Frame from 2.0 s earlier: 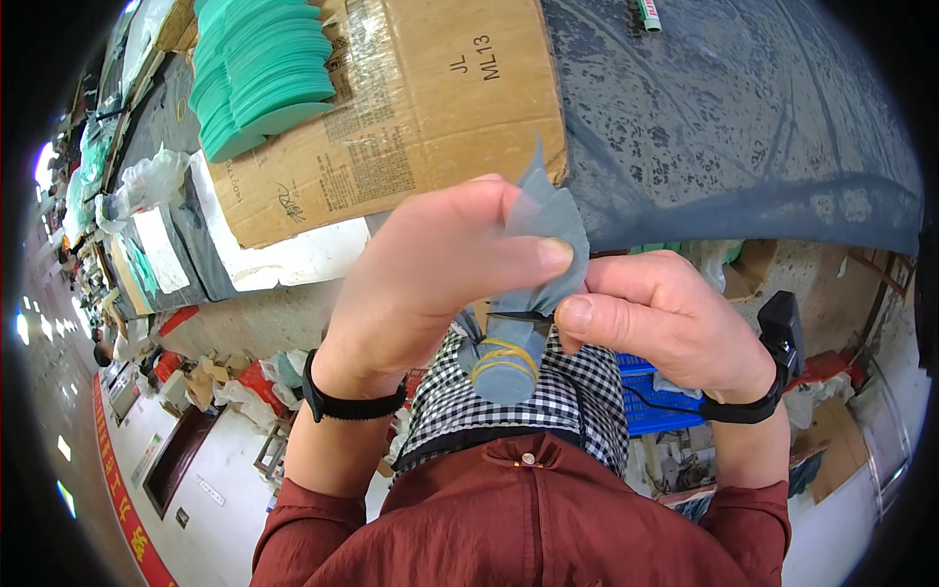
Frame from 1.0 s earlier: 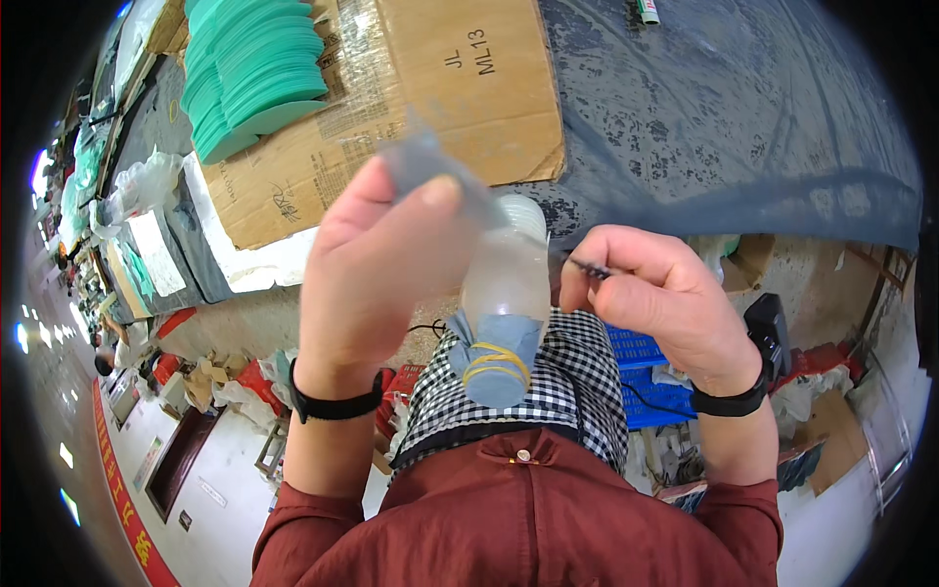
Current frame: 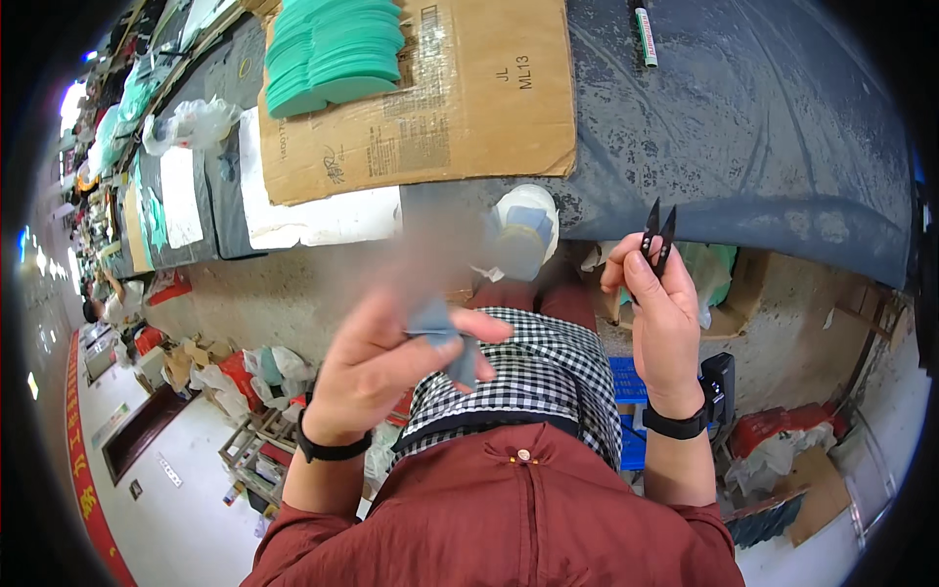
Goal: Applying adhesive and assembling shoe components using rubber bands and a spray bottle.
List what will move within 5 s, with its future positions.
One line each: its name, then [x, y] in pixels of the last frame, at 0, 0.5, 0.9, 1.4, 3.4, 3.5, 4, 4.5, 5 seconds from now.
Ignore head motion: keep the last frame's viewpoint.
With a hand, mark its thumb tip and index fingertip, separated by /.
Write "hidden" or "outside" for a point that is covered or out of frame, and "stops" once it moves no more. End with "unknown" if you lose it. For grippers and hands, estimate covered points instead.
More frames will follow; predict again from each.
gray fabric scrap: [445, 338] [507, 319] [511, 310] [515, 305] [540, 305] [546, 308] [516, 348] [632, 313] [550, 349]
black thread snips: [657, 241] [572, 284] [567, 296] [609, 232] [598, 315] [604, 311] [694, 209] [662, 322] [703, 205]
left hand: [447, 343]/[445, 244] [501, 297]/[500, 222] [500, 303]/[504, 226] [514, 296]/[511, 210] [513, 336]/[486, 245] [514, 339]/[483, 250] [495, 355]/[505, 310] [618, 322]/[620, 305] [542, 348]/[543, 337]
right hand: [629, 259]/[616, 253] [531, 284]/[535, 226] [517, 280]/[531, 233] [563, 230]/[562, 222] [551, 318]/[556, 303] [555, 315]/[560, 300] [665, 210]/[668, 207] [635, 329]/[633, 301] [691, 207]/[715, 182]

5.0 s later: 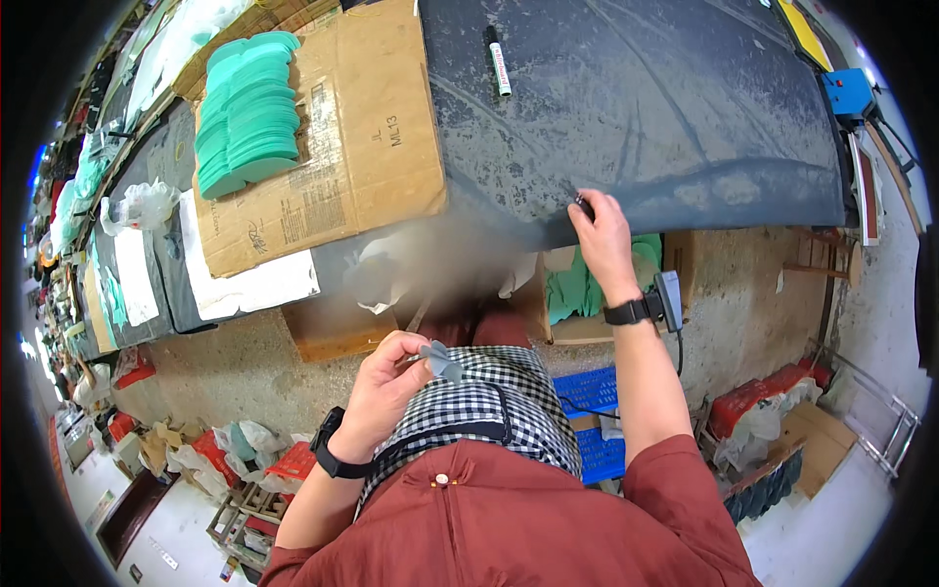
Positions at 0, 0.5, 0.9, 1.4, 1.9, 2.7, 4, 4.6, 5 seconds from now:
gray fabric scrap: [442, 362] [439, 340] [447, 345] [466, 293] [497, 283] [408, 345] hidden hidden hidden
black thread snips: [584, 205] [596, 165] stops
wooden stool: [337, 332] [337, 332] [337, 332] [337, 332] [337, 332] [337, 332] [357, 313] [364, 328] [384, 368]
left hand: [433, 362]/[434, 353] [429, 346]/[433, 345] [435, 351]/[435, 342] [404, 345]/[391, 316] [436, 292]/[375, 231] [331, 477]/[323, 467] [214, 419]/[216, 412] [216, 414]/[217, 408] [221, 410]/[223, 404]
right hand: [568, 210]/[590, 181] [455, 349]/[446, 328] [449, 354]/[448, 341] [473, 293]/[470, 295] [499, 263]/[482, 266] [404, 325]/[408, 340] [362, 337]/[366, 338] [366, 363]/[371, 353] [380, 404]/[387, 397]

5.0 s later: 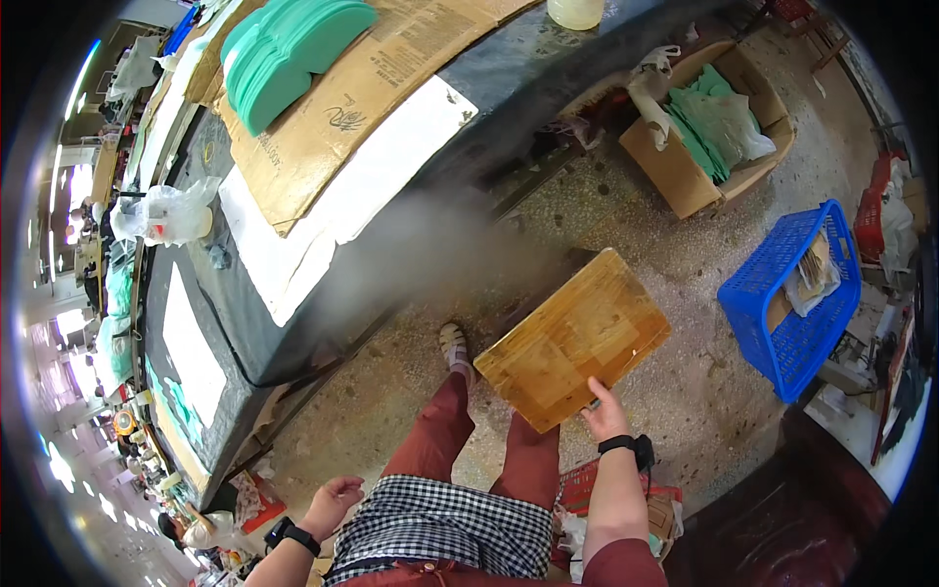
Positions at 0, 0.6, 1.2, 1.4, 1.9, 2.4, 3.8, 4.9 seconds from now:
gray fabric scrap: hidden hidden [569, 425] [618, 379] hidden hidden hidden hidden
wooden stool: [572, 339] [613, 330] [613, 330] [613, 330] [613, 330] hidden hidden hidden
crumpled white plastic bag: [169, 214] [169, 214] [169, 214] [169, 214] [164, 217] [302, 91] [732, 167] hidden
left hand: [361, 495]/[361, 486] [268, 399]/[272, 385] [123, 239]/[109, 227] [128, 221]/[115, 205] [123, 238]/[114, 230] [234, 104]/[235, 37] [693, 195]/[700, 106] [374, 276]/[327, 257]
right hand: [594, 379]/[595, 371] [616, 396]/[611, 397] [576, 394]/[577, 379] [638, 336]/[638, 318] [706, 41]/[694, 47] [320, 35]/[318, 9] [763, 152]/[775, 145] [624, 48]/[628, 34]

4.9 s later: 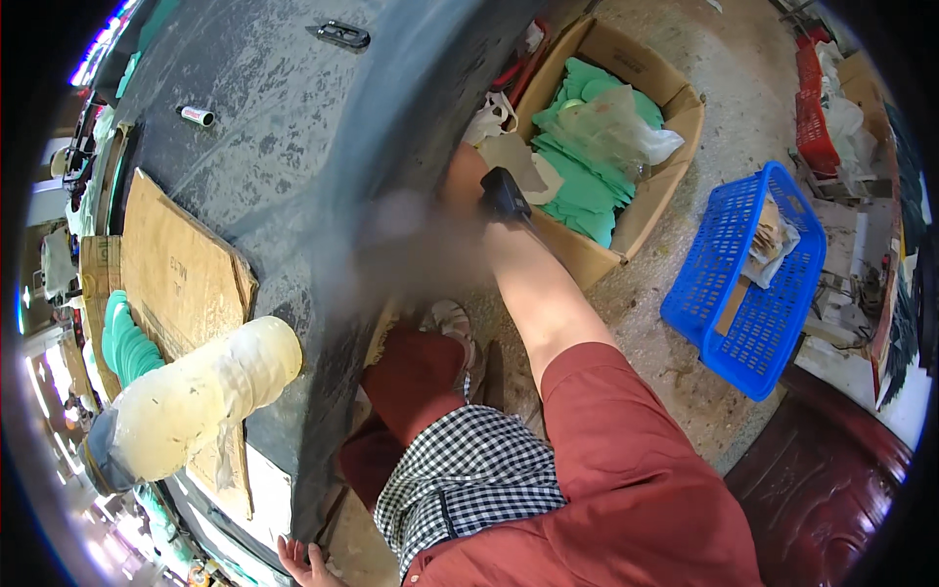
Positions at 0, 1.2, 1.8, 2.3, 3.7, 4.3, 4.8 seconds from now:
gray fabric scrap: hidden hidden [499, 242] [335, 259] outside outside [264, 580]
left hand: [312, 548]/[282, 539] [311, 542]/[287, 530] [266, 552]/[246, 542] [272, 557]/[258, 546] outside outside/[228, 584] outside/[253, 573]
right hand: [420, 168]/[419, 142] [464, 182]/[471, 179] [492, 212]/[464, 203] [276, 208]/[263, 193] outside outside [267, 580]/[257, 574]

